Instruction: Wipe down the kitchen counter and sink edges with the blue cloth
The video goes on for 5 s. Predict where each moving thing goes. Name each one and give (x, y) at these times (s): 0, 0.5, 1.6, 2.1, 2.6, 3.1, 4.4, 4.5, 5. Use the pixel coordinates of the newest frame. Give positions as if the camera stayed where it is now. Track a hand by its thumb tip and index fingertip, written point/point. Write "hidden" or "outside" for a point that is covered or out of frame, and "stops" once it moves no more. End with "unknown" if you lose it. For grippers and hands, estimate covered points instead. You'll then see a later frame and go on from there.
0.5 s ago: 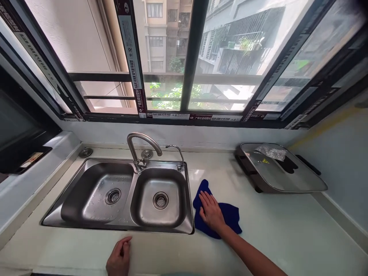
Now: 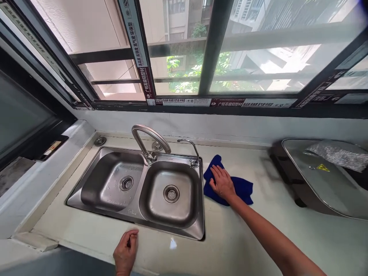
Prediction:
blue cloth: (227, 185) (236, 168) (260, 247) (244, 255) (243, 250) (243, 254) (244, 252) stops
curved steel faucet spout: (148, 131) (148, 131) (148, 131) (148, 131) (148, 131) (148, 131) (147, 131) (146, 131) (142, 135)
chrome faucet handle: (152, 156) (152, 156) (152, 156) (152, 156) (149, 158) (154, 155) (142, 158) (142, 158) (146, 157)
left hand: (133, 235)/(137, 233) (133, 234)/(136, 234) (132, 238)/(137, 235) (136, 228)/(142, 225) (150, 161)/(148, 153) (157, 151)/(160, 153) (164, 144)/(169, 136) (162, 141)/(166, 146) (158, 148)/(160, 152)
right hand: (212, 179)/(211, 168) (222, 160)/(224, 152) (246, 229)/(252, 216) (227, 240)/(233, 225) (227, 236)/(233, 223) (228, 236)/(234, 223) (230, 233)/(235, 222) stops

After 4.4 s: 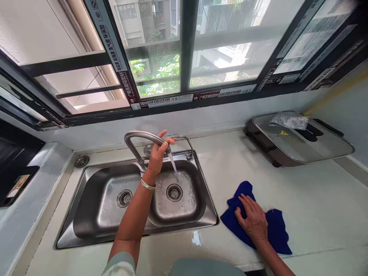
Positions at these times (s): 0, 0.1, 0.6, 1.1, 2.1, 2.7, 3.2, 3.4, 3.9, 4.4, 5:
blue cloth: (254, 221) (254, 221) (254, 219) (257, 221) (184, 184) (172, 177) (176, 184) (174, 184) (175, 179) (188, 200) (196, 198)
left hand: (165, 143)/(167, 136) (163, 141)/(168, 145) (162, 149)/(163, 153) (143, 154)/(150, 153) (155, 161)/(154, 162) (155, 165)/(153, 163) (154, 162)/(152, 165) (154, 161)/(153, 164) (151, 165)/(155, 168) (181, 190)/(187, 194) (188, 188)/(193, 193)
right hand: (239, 208)/(240, 197) (239, 208)/(240, 197) (239, 208)/(240, 197) (238, 209)/(240, 198) (188, 172)/(188, 176) (171, 169)/(174, 166) (174, 174)/(177, 173) (174, 173)/(177, 172) (179, 168)/(179, 168) (183, 192)/(186, 194) (193, 184)/(195, 187)

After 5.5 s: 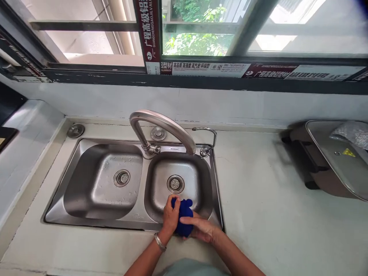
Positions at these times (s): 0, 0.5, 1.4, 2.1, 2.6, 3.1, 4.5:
blue cloth: (183, 217) (163, 222) (165, 194) (166, 193) (165, 229) (195, 228) outside
left hand: (180, 198)/(179, 198) (156, 200)/(158, 198) (170, 184)/(170, 185) (170, 184)/(171, 184) (163, 207)/(159, 197) (180, 224)/(179, 215) outside
right hand: (182, 218)/(178, 213) (168, 225)/(153, 217) (160, 206)/(165, 194) (164, 206)/(168, 194) (170, 255)/(169, 231) (217, 234)/(211, 217) outside

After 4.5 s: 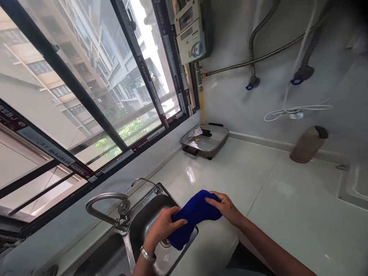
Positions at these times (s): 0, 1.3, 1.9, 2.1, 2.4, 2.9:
blue cloth: (194, 215) (210, 202) (213, 217) (217, 213) (214, 171) (218, 203)
left hand: (186, 219)/(185, 217) (205, 225)/(208, 226) (195, 208)/(199, 202) (196, 204)/(199, 200) (190, 169)/(191, 165) (201, 227)/(206, 227)
right hand: (206, 199)/(204, 201) (221, 190)/(215, 182) (226, 200)/(218, 197) (232, 196)/(222, 189) (238, 165)/(228, 162) (256, 228)/(249, 224)

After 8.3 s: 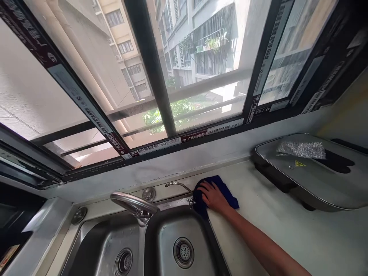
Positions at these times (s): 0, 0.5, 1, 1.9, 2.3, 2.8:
blue cloth: (215, 194) (276, 239) outside outside outside outside
right hand: (204, 195)/(198, 189) (263, 235)/(260, 217) outside outside outside/(255, 275) outside

